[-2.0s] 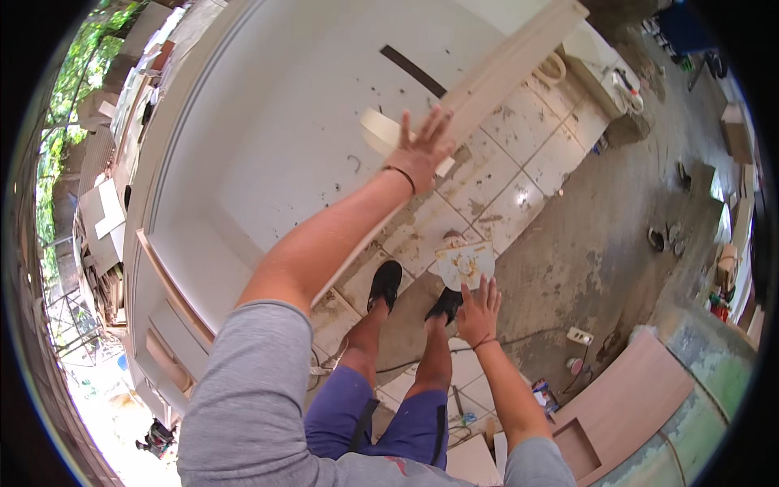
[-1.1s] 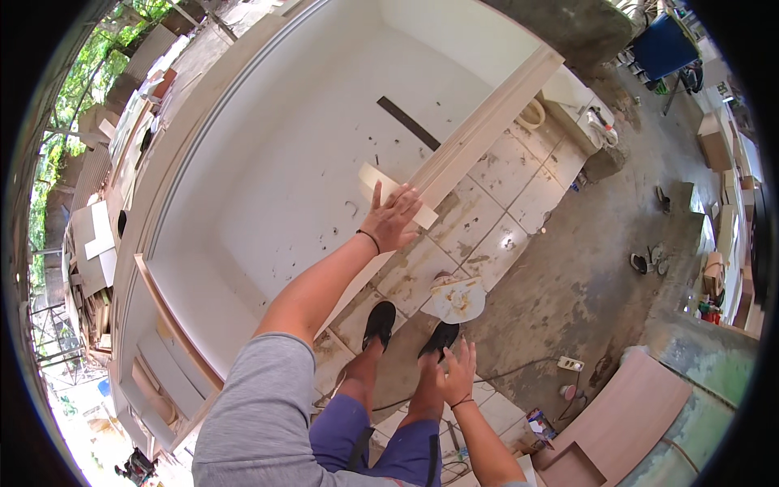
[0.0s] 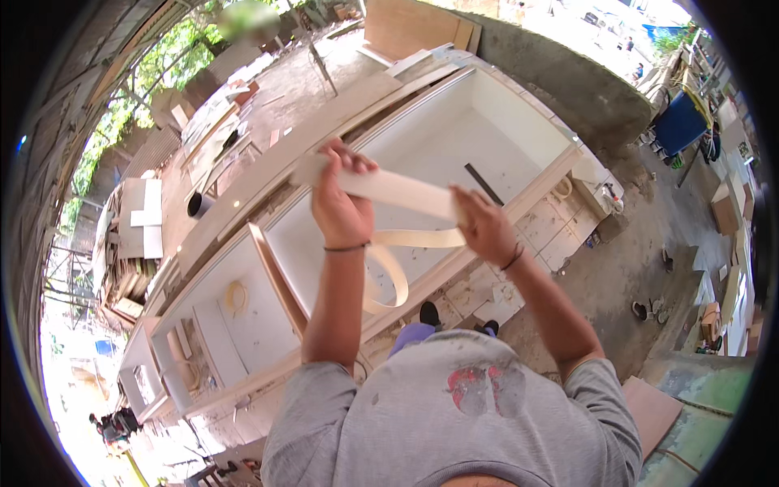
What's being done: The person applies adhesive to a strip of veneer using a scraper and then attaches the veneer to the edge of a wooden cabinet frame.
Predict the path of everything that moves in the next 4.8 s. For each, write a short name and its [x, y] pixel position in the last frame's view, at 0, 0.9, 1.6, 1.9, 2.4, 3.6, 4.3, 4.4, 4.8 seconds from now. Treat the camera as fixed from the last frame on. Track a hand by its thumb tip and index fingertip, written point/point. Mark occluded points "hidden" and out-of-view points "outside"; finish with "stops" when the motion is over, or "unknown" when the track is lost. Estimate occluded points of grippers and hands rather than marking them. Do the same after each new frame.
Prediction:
long pale veneer strip: [408, 201] [465, 178] [401, 124] [411, 232] [344, 292] [461, 303] [436, 241] [426, 241] [445, 300]
left hand: [331, 155]/[337, 141] [303, 247]/[300, 248] [229, 321]/[221, 311] [349, 276]/[342, 264] [409, 311]/[422, 298] [426, 287]/[422, 316] [374, 248]/[388, 255] [373, 237]/[381, 243] [430, 295]/[419, 310]
right hand: [461, 225]/[449, 187] [574, 148]/[566, 138] [608, 173]/[608, 153] [472, 219]/[467, 166] [394, 271]/[370, 269] [428, 286]/[430, 273] [400, 287]/[395, 275] [402, 295]/[402, 284] [451, 291]/[452, 286]

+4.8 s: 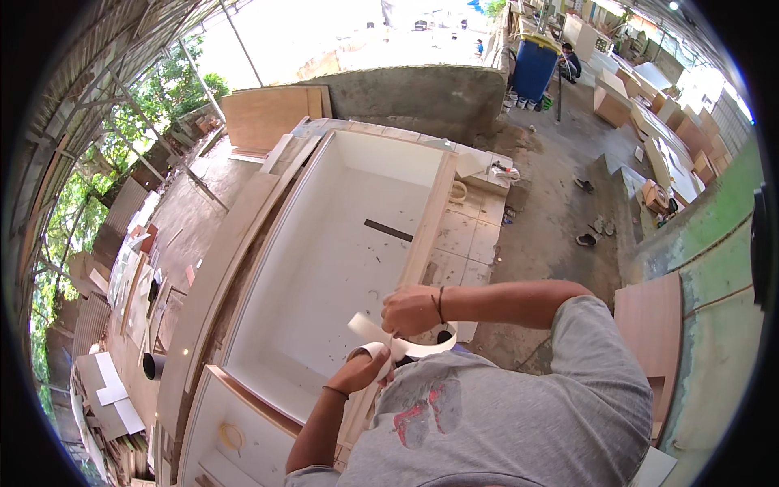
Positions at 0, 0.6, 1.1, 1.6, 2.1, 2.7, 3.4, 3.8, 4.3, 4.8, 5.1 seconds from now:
long pale veneer strip: [402, 347] [322, 319] [418, 351] [379, 344] [392, 324] [403, 332] [373, 329] [344, 328] [406, 343] [317, 313] [341, 311]
left hand: [386, 350]/[386, 367] [325, 310]/[330, 306] [399, 335]/[407, 347] [308, 312]/[327, 309] [352, 303]/[352, 294] [391, 348]/[388, 325] [345, 323]/[369, 330] [365, 315]/[356, 315] [418, 341]/[423, 346] [334, 302]/[338, 299] [361, 300]/[362, 300]
right hand: [401, 336]/[400, 332] [364, 344]/[363, 321] [409, 322]/[410, 309] [387, 359]/[361, 349] [388, 315]/[365, 330] [408, 317]/[389, 341] [387, 316]/[381, 316] [411, 356]/[406, 335] [413, 304]/[404, 296] [367, 342]/[369, 333] [382, 322]/[382, 291]

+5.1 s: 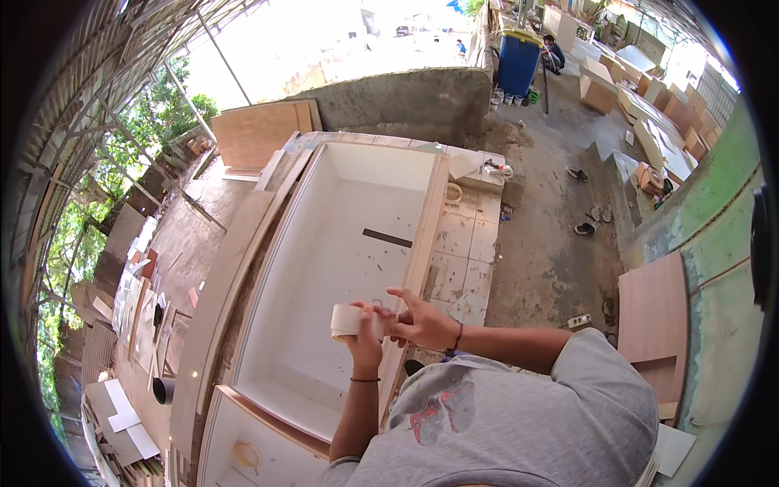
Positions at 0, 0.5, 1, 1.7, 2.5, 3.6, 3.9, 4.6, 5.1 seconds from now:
long pale veneer strip: [348, 320] [375, 331] [414, 364] [413, 359] [450, 304] [555, 269] [562, 263] [558, 291] [524, 284]
left hand: [366, 307]/[368, 307] [357, 308]/[371, 309] [422, 352]/[424, 334] [426, 361]/[432, 366] [465, 309]/[473, 325] [551, 247]/[538, 261] [547, 245]/[545, 260] [538, 279]/[538, 287] [514, 279]/[496, 282]
right hand: [389, 328]/[387, 297] [383, 361]/[383, 334] [417, 382]/[381, 347] [409, 364]/[397, 355] [462, 276]/[429, 295] [553, 285]/[551, 260] [581, 262]/[558, 252] [579, 288]/[562, 292] [536, 299]/[536, 272]

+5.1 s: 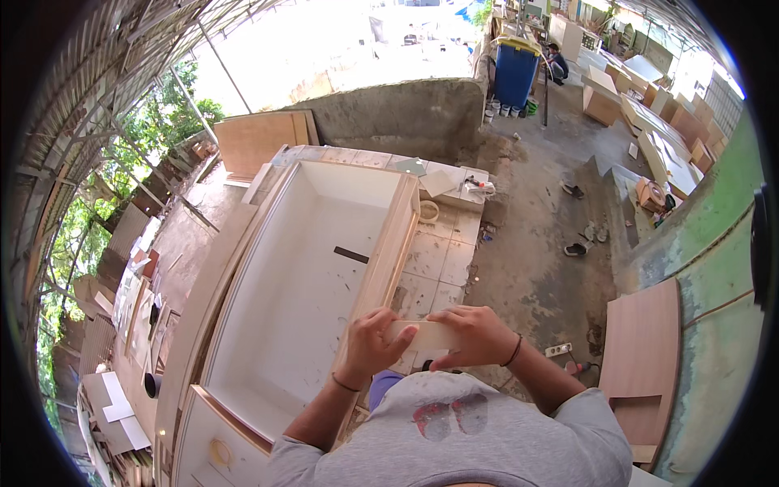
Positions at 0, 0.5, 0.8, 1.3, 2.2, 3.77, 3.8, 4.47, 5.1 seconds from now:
long pale veneer strip: [424, 335] [358, 309] [317, 265] [301, 250] [315, 306] [289, 288] [307, 288] [355, 338] [309, 313]
glue-stained flat scraper: hidden [422, 334] [422, 334] [422, 334] [422, 334] [422, 334] [422, 334] [422, 334] [414, 356]
left hand: [414, 327]/[397, 328] [315, 313]/[316, 306] [239, 312]/[234, 291] [161, 336]/[160, 322] [282, 354]/[270, 335] [294, 295]/[298, 282] [319, 292]/[309, 282] [375, 329]/[361, 318] [326, 310]/[320, 299]
right hand: [431, 354]/[438, 324] [461, 299]/[457, 274] [510, 180]/[489, 161] [630, 102]/[612, 73] [353, 230]/[329, 221] [422, 351]/[423, 324] [423, 350]/[425, 323] [452, 383]/[456, 379] [415, 365]/[411, 360]

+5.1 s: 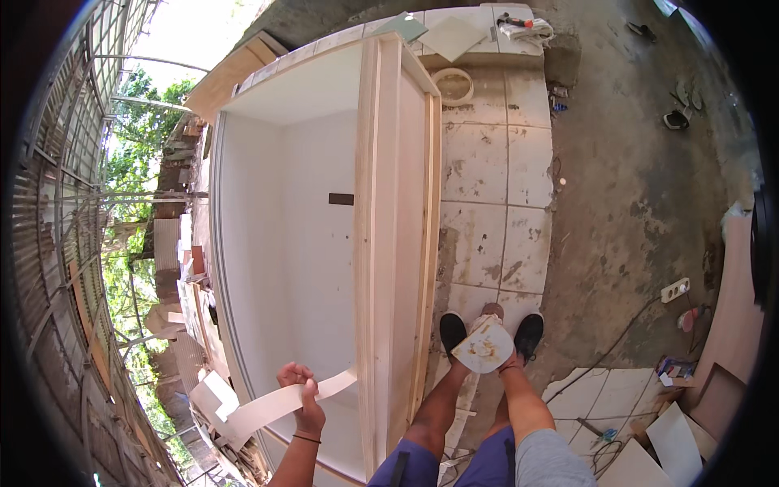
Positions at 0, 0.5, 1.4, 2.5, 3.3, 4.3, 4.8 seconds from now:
long pale veneer strip: [280, 403] [331, 349] hidden hidden hidden [333, 324] [333, 324]
glue-stained flat scraper: [483, 347] [521, 336] outside hidden outside outside outside
rag-wrapped plastic glue bottle: [492, 314] [506, 304] [496, 426] outside outside outside outside
left hand: [307, 380]/[293, 363] [368, 341]/[347, 328] [501, 456]/[475, 408] outside outside outside outside
right hand: [489, 339]/[483, 329] [536, 328]/[525, 315] [581, 421]/[552, 393] unknown

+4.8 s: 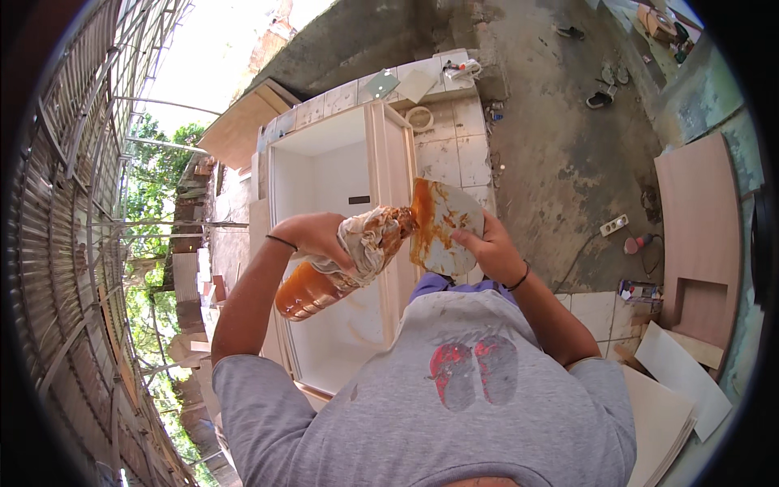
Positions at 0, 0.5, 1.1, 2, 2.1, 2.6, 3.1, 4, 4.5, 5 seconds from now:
long pale veneer strip: [359, 331] [359, 331] [359, 331] [359, 331] [359, 331] [359, 331] [356, 288] [366, 245] [349, 162] [366, 162]
glue-stained flat scraper: [446, 226] [442, 152] [506, 105] [475, 122] [466, 123] [503, 110] [537, 77] [498, 89] [455, 109] [425, 121]
rag-wrapped plastic glue bottle: [344, 262] [360, 236] [431, 163] [446, 168] [448, 171] [437, 160] stops
left hand: [348, 273]/[356, 250] [365, 250]/[373, 224] [448, 175]/[429, 159] [459, 173]/[444, 161] [457, 177]/[443, 167] [440, 176]/[440, 176] [370, 258]/[359, 271] [357, 240]/[351, 244] [356, 152]/[347, 149] [373, 155]/[366, 162]
right hand: [454, 234]/[448, 212] [458, 166]/[456, 146] [517, 116]/[513, 101] [487, 127]/[478, 117] [480, 124]/[471, 113] [513, 118]/[509, 112] [547, 92]/[541, 83] [509, 103]/[502, 89] [484, 110]/[455, 99] [448, 106]/[419, 106]

